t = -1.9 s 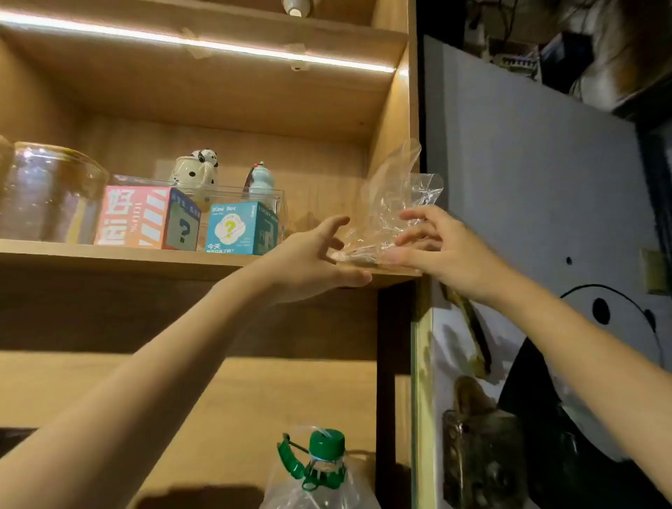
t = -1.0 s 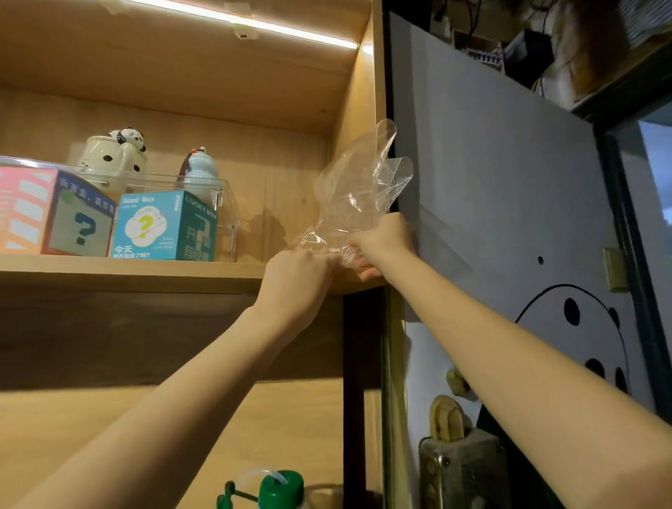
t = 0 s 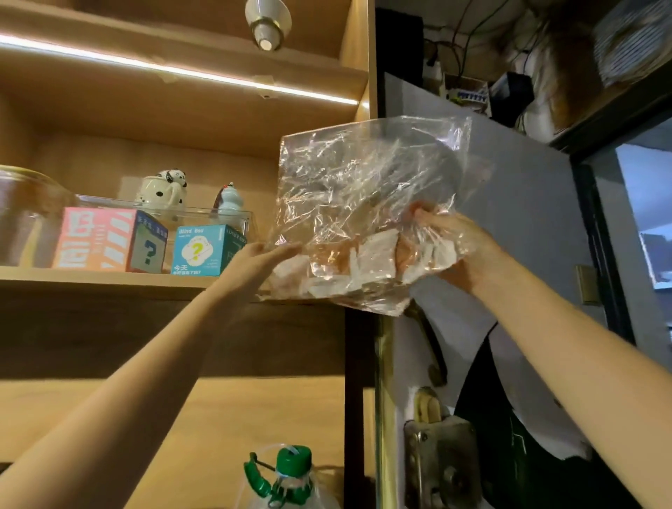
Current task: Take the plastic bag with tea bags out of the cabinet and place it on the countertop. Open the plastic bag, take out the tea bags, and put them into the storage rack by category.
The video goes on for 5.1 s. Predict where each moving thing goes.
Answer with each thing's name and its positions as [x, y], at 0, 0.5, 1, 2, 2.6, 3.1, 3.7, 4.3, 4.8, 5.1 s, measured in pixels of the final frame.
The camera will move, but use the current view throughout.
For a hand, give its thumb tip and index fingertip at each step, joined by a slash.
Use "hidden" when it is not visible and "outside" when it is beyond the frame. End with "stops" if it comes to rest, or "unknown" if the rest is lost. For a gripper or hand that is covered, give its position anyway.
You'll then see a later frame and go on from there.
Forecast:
clear plastic bag for brown tea bags: [368, 210] [360, 339] outside hidden hidden hidden hidden hidden hidden hidden
clear plastic bag of red tea bags: [378, 257] [373, 408] outside hidden hidden hidden hidden hidden hidden hidden
bunch of brown and white tea bags: [362, 262] [371, 404] outside hidden hidden hidden hidden hidden hidden hidden

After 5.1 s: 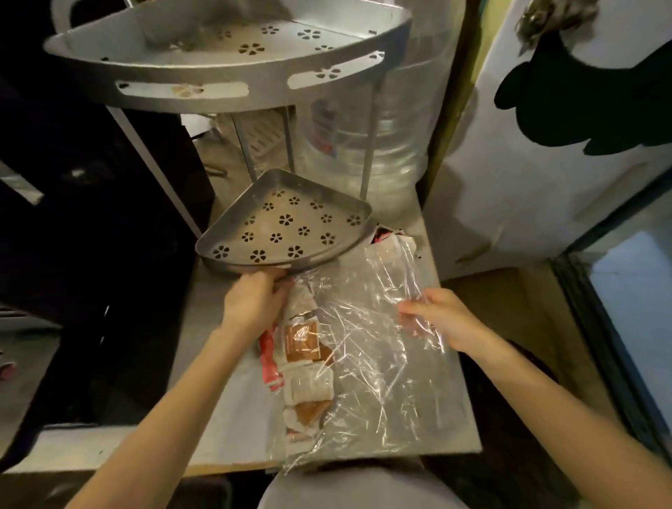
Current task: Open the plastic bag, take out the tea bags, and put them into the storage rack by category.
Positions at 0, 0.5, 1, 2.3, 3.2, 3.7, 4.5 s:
clear plastic bag for brown tea bags: [362, 357] [354, 379] stops
bunch of brown and white tea bags: [307, 367] [293, 346] [295, 341] stops
left hand: [287, 279]/[289, 269] [367, 336]/[353, 293] [370, 330]/[352, 288] [387, 319]/[375, 280] [389, 321]/[372, 279] [418, 377]/[409, 340] [407, 416]/[411, 371]
right hand: [397, 307]/[398, 309] [402, 337]/[408, 335] [409, 295]/[436, 265] [399, 296]/[394, 284] [475, 270]/[472, 265] [471, 284]/[465, 277] [417, 392]/[418, 395]

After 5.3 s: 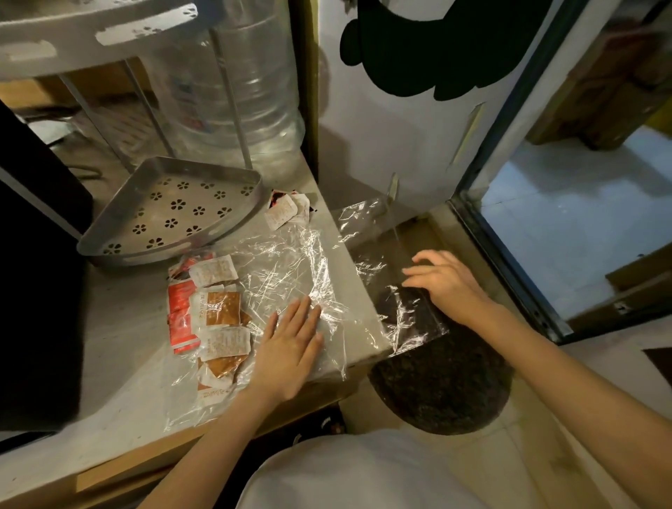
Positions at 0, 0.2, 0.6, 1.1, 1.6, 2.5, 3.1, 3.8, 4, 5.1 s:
clear plastic bag for brown tea bags: [262, 320] [262, 320] [262, 320] [265, 324] [266, 320] [246, 321] [240, 314] [110, 143] outside hidden
bunch of brown and white tea bags: [220, 325] [220, 325] [220, 325] [232, 314] [234, 313] [232, 275] [223, 272] [147, 74] outside outside
left hand: [320, 336]/[318, 299] [319, 317]/[322, 299] [253, 317]/[245, 291] [236, 360]/[187, 340] [228, 360]/[206, 342] [166, 285]/[165, 287] [181, 279]/[170, 274] [42, 57]/[3, 3] outside unknown
right hand: [426, 282]/[399, 281] [406, 275]/[382, 270] [294, 270]/[283, 243] [222, 304]/[205, 235] [228, 290]/[228, 270] [256, 230]/[251, 244] [228, 273]/[231, 258] [164, 82]/[143, 31] outside outside

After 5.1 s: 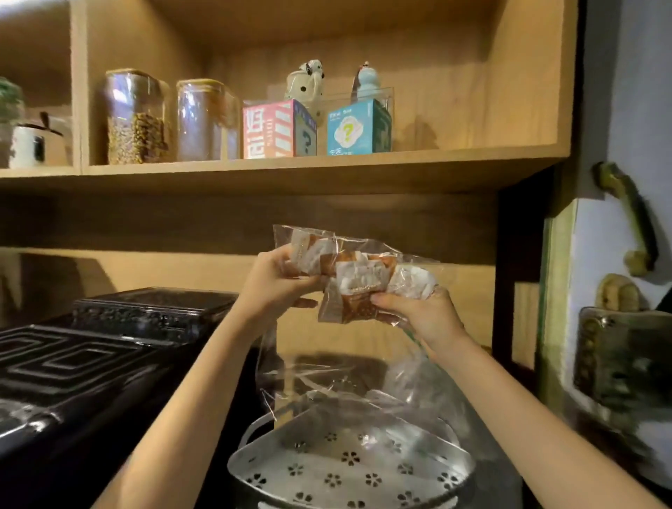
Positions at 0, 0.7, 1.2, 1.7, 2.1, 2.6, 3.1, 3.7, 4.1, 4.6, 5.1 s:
clear plastic bag for brown tea bags: [352, 331] [352, 429] [351, 421] [369, 356] [369, 360] [361, 398] [359, 391] [365, 347] [365, 324] [373, 324] [377, 307]
bunch of brown and white tea bags: [359, 278] [352, 401] [346, 404] [351, 381] [353, 394] [357, 436] [358, 420] [357, 369] [348, 350] [370, 426] [375, 468]
left hand: [329, 279]/[327, 263] [317, 376]/[322, 372] [299, 356]/[317, 365] [301, 276]/[320, 280] [312, 285]/[330, 289] [330, 433]/[330, 401] [315, 431]/[323, 416] [311, 346]/[320, 345] [300, 316]/[311, 324] [312, 309]/[318, 314] [306, 292]/[316, 296]
right hand: [371, 303]/[378, 283] [406, 390]/[395, 374] [421, 372]/[406, 362] [436, 306]/[430, 297] [436, 305]/[425, 296] [436, 356]/[422, 352] [429, 412]/[419, 404] [441, 346]/[431, 338] [439, 323]/[432, 314] [444, 322]/[439, 318] [451, 313]/[446, 307]

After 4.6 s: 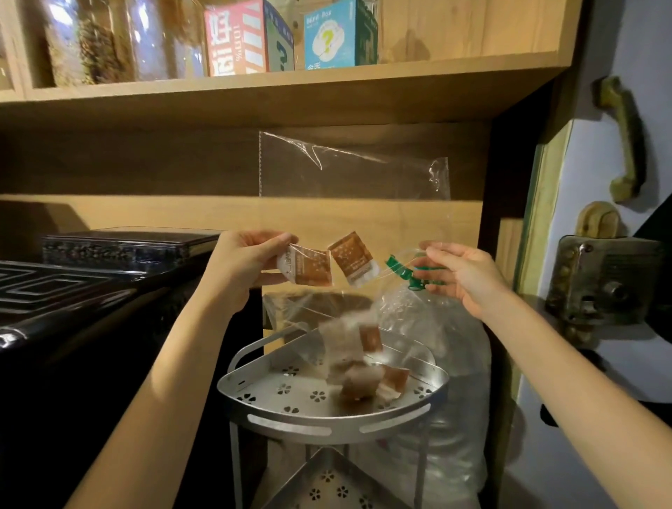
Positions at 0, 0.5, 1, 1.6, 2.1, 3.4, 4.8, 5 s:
clear plastic bag for brown tea bags: [355, 252] [359, 235] [366, 215] [361, 195] [362, 164] [403, 379] outside outside
bunch of brown and white tea bags: [352, 346] [352, 380] stops
left hand: [291, 237]/[298, 241] [284, 219]/[295, 223] [292, 193]/[298, 197] [288, 170]/[297, 173] [262, 131]/[272, 130] [280, 344]/[283, 316] outside outside
right hand: [426, 249]/[421, 245] [433, 240]/[429, 234] [438, 221]/[434, 216] [440, 191]/[434, 186] [458, 174]/[445, 157] [556, 232]/[545, 241] outside outside

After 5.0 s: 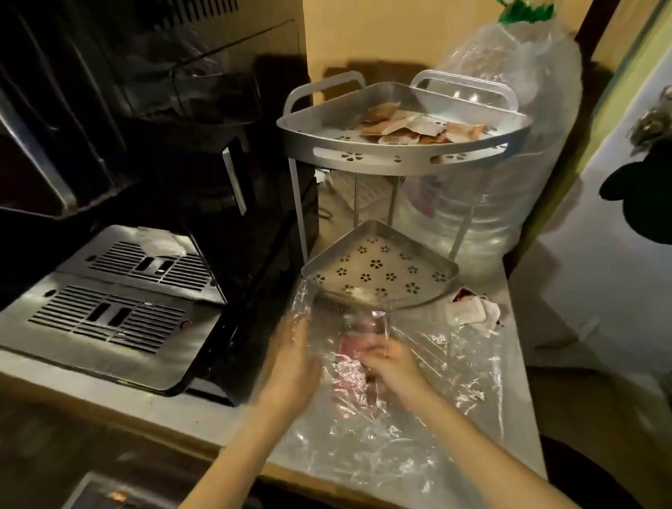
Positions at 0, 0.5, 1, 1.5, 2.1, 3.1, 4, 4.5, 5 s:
clear plastic bag for brown tea bags: [326, 388] [300, 394] [304, 389] stops
clear plastic bag of red tea bags: [399, 378] [399, 378] [399, 378] [408, 395] [467, 385] [394, 382] [382, 386] stops
left hand: [317, 347]/[307, 301] [332, 359]/[327, 329] [335, 360]/[328, 334] [335, 361]/[326, 329] [339, 363]/[330, 331] [358, 346]/[344, 336] [441, 348]/[434, 317] [435, 351]/[431, 321] [437, 353]/[436, 327]
right hand: [360, 359]/[356, 347] [346, 351]/[342, 353] [456, 364]/[468, 346] [473, 385]/[476, 385] [468, 328]/[456, 326] [462, 360]/[454, 361] [445, 318]/[444, 295] [460, 323]/[456, 320] [509, 333]/[507, 327]

